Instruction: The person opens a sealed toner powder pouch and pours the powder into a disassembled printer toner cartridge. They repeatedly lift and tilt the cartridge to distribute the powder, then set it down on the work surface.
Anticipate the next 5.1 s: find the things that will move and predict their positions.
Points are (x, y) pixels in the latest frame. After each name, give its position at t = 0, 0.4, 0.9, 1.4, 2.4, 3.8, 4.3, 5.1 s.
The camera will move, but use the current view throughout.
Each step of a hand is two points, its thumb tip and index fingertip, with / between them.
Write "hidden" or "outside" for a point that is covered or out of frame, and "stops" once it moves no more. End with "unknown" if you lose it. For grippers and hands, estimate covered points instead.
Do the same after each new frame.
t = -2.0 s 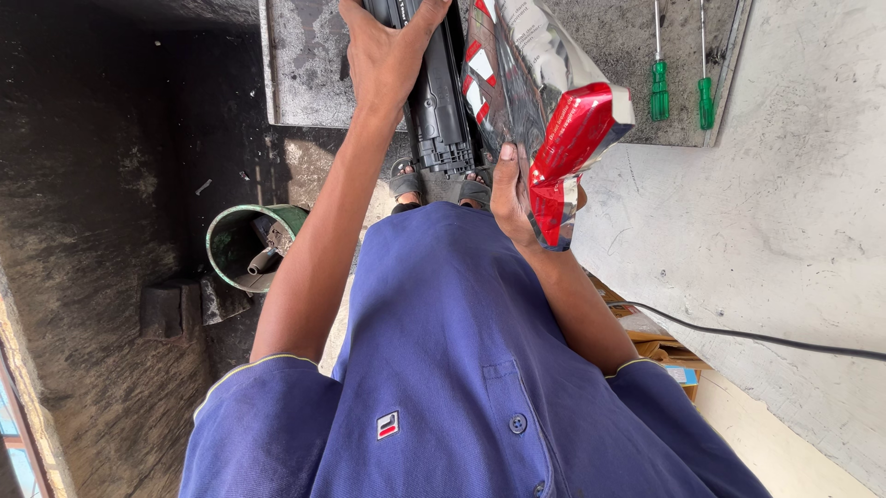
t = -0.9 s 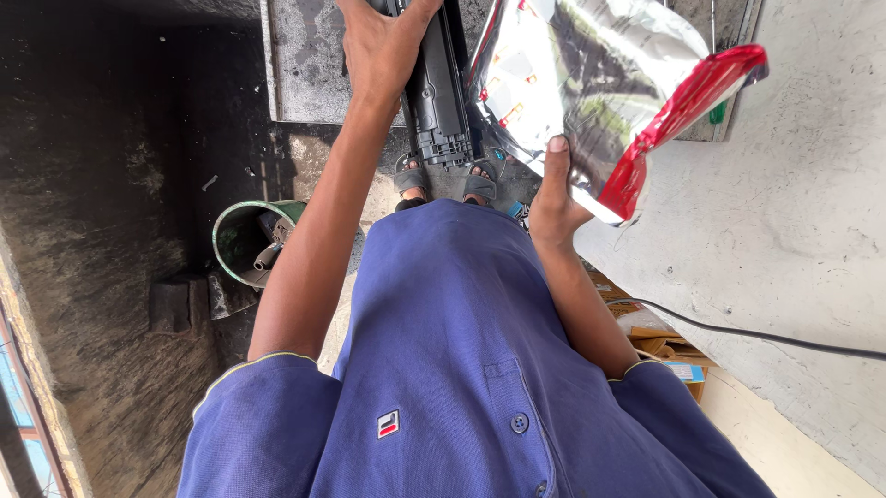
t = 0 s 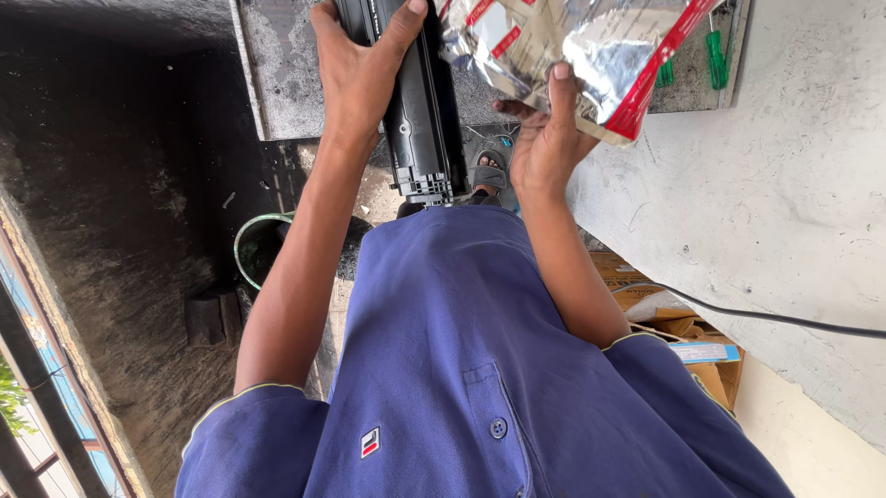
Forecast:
silver and red toner pouch: (574, 41) (581, 27) (554, 40) (522, 37) (516, 53) (526, 68) (526, 73) (527, 85)
left hand: (416, 17)/(356, 8) (423, 23)/(360, 12) (422, 25)/(360, 12) (422, 22)/(353, 9) (414, 12)/outside (404, 3)/(369, 7) (390, 3)/(381, 27) (379, 3)/(371, 24)
right hand: (561, 75)/(569, 67) (542, 36)/(574, 19) (493, 28)/(483, 26) (461, 21)/(469, 22) (465, 52)/(474, 52) (478, 88)/(480, 84) (480, 104)/(484, 94) (480, 121)/(482, 110)

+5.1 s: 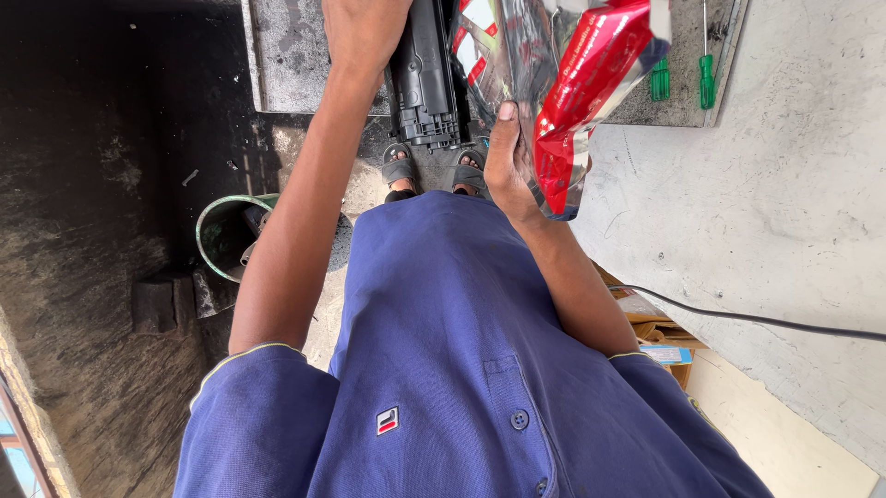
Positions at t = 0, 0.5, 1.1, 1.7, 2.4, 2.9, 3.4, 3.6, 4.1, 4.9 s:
black toner cartridge: (424, 62) (421, 59) (422, 57) (419, 55) (460, 55) (457, 58) (454, 55) (455, 55) (453, 58) (444, 45)
silver and red toner pouch: (556, 80) (597, 73) (559, 46) (681, 76) (759, 171) (753, 169) stops
left hand: outside/(394, 1) outside/(388, 4) outside (463, 61)/outside (465, 88)/outside (460, 90)/(490, 0) (456, 94)/(478, 10) (455, 93)/(477, 8) (453, 85)/(471, 2) (459, 61)/outside
right hand: (505, 110)/(508, 100) (548, 108)/(541, 111) (569, 82)/(559, 78) (664, 118)/(647, 92) (708, 217)/(707, 186) (705, 211)/(703, 182) (712, 209)/(708, 180) (714, 209)/(709, 181) (712, 205)/(708, 178) (712, 201)/(706, 174)

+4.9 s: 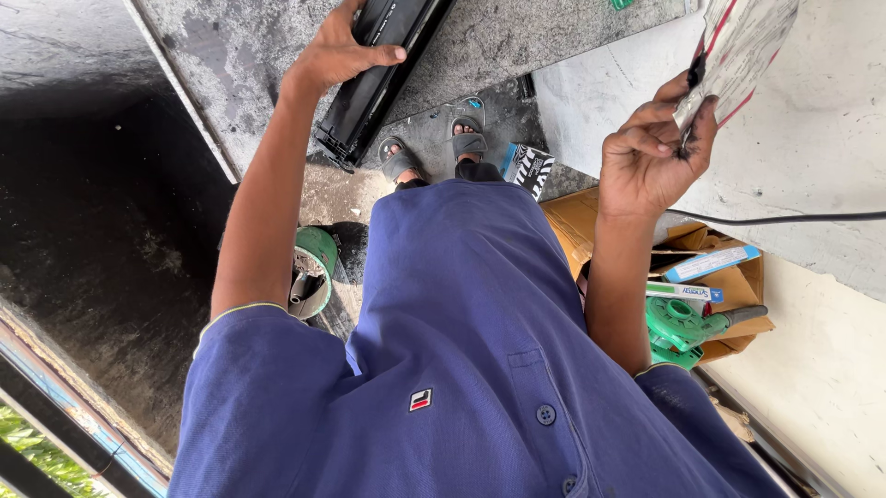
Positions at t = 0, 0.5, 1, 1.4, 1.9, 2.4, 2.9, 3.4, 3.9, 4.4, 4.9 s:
black toner cartridge: (388, 55) (383, 61) (425, 52) (437, 98) (382, 54) (356, 59) (354, 51) (352, 67) (375, 76) (379, 83) (383, 79)
silver and red toner pouch: (743, 55) (731, 43) outside outside outside outside outside outside (599, 6) (569, 28) (518, 70)
left hand: (406, 67)/outside (397, 42)/(382, 42) (438, 22)/outside (449, 57)/(423, 39) (405, 77)/outside (373, 80)/outside (364, 52)/outside (331, 34)/(296, 28) (359, 32)/(307, 41) (364, 37)/(305, 49) (368, 38)/(311, 46)
right hand: (713, 107)/(694, 83) (708, 92)/(683, 69) (709, 70)/(688, 48) (725, 57)/(703, 42) (702, 64)/(673, 42) (709, 71)/(684, 47) (707, 70)/(680, 51) (696, 60)/(671, 45) (568, 83)/(585, 54) (526, 107)/(527, 104) (486, 131)/(482, 100)

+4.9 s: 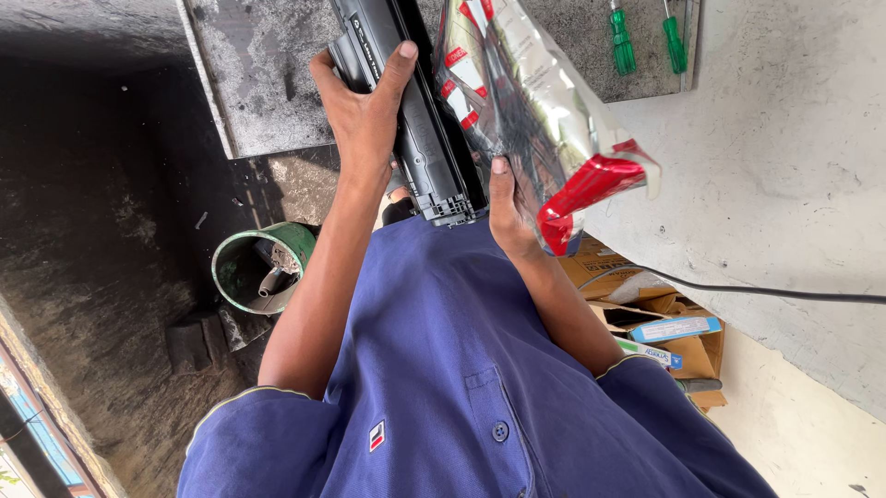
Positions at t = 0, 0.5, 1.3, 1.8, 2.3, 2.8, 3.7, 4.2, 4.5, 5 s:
silver and red toner pouch: (540, 113) (529, 117) (531, 71) (524, 47) (540, 57) (535, 125) (555, 149) (547, 153) (548, 153) (610, 127)
left hand: (409, 54)/(350, 49) (414, 56)/(356, 48) (429, 71)/(361, 57) (434, 79)/(362, 63) (426, 71)/(357, 57) (402, 48)/(337, 36) (407, 50)/(321, 15) (406, 52)/(317, 17) (405, 53)/(327, 19) (405, 49)/(328, 17)
right hand: (500, 162)/(502, 133) (490, 160)/(492, 140) (480, 103)/(483, 77) (471, 68)/(470, 71) (480, 84)/(478, 76) (491, 173)/(495, 148) (504, 211)/(510, 179) (509, 218)/(509, 197) (517, 218)/(529, 205) (566, 206)/(570, 194)

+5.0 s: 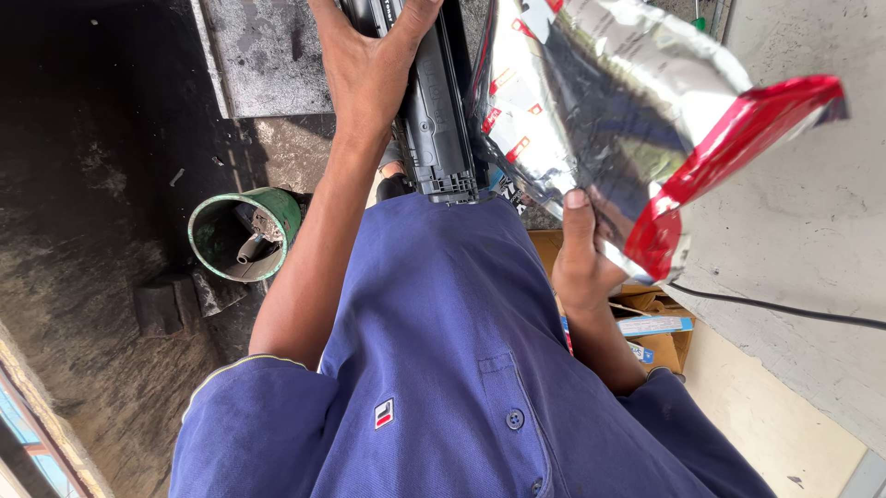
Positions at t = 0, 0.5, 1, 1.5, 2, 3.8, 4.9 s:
black toner cartridge: (426, 80) (434, 79) (440, 82) (444, 91) (448, 94) (438, 82) (399, 40)
silver and red toner pouch: (637, 118) (654, 103) (643, 102) (639, 82) (620, 62) (620, 82) (736, 135)
left hand: (433, 10)/outside (442, 19)/outside (450, 31)/outside (466, 47)/(381, 4) (476, 55)/(379, 3) outside (400, 70)/outside
right hand: (582, 196)/(587, 184) (600, 182)/(607, 177) (558, 172)/(571, 151) (573, 152)/(596, 111) (572, 126)/(620, 73) (655, 151)/(625, 106) (686, 210)/(688, 190)

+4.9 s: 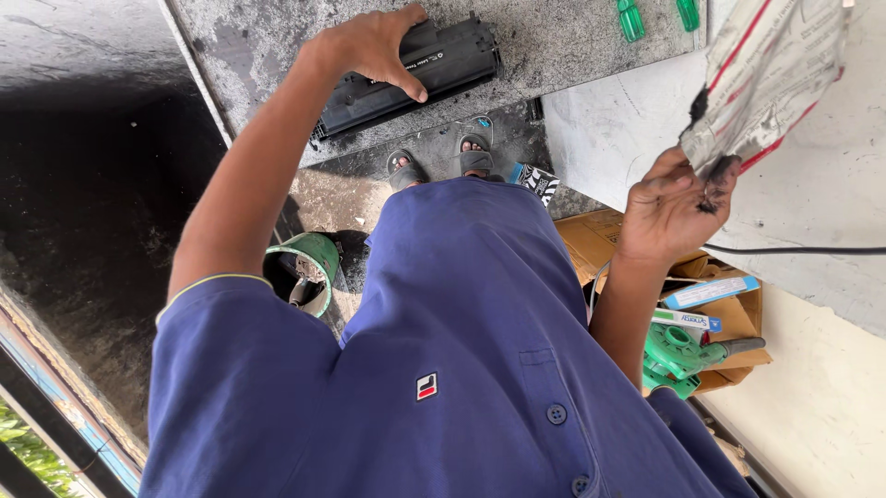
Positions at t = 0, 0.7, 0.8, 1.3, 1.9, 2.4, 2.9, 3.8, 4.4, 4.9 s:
black toner cartridge: (408, 76) (406, 73) (406, 73) (405, 70) (405, 71) (403, 72) (398, 68) (396, 81) stops
silver and red toner pouch: (764, 80) (758, 73) (752, 73) (752, 65) (753, 58) (751, 65) (759, 28) (807, 45) (807, 27) (791, 39)
left hand: (414, 103)/(418, 14) (426, 108)/(417, 5) (426, 107)/(413, 7) (427, 107)/(414, 13) (427, 105)/(414, 8) (427, 108)/(415, 12) (426, 102)/(416, 1) (412, 104)/(402, 22) (414, 115)/(400, 33) (424, 104)/(398, 35)
right hand: (730, 166)/(726, 146) (719, 157)/(712, 131) (718, 155)/(709, 129) (717, 148)/(706, 122) (724, 143)/(708, 117) (725, 144)/(704, 117) (720, 157)/(699, 140) (747, 167)/(732, 120) (748, 151)/(736, 103) (750, 149)/(725, 111)

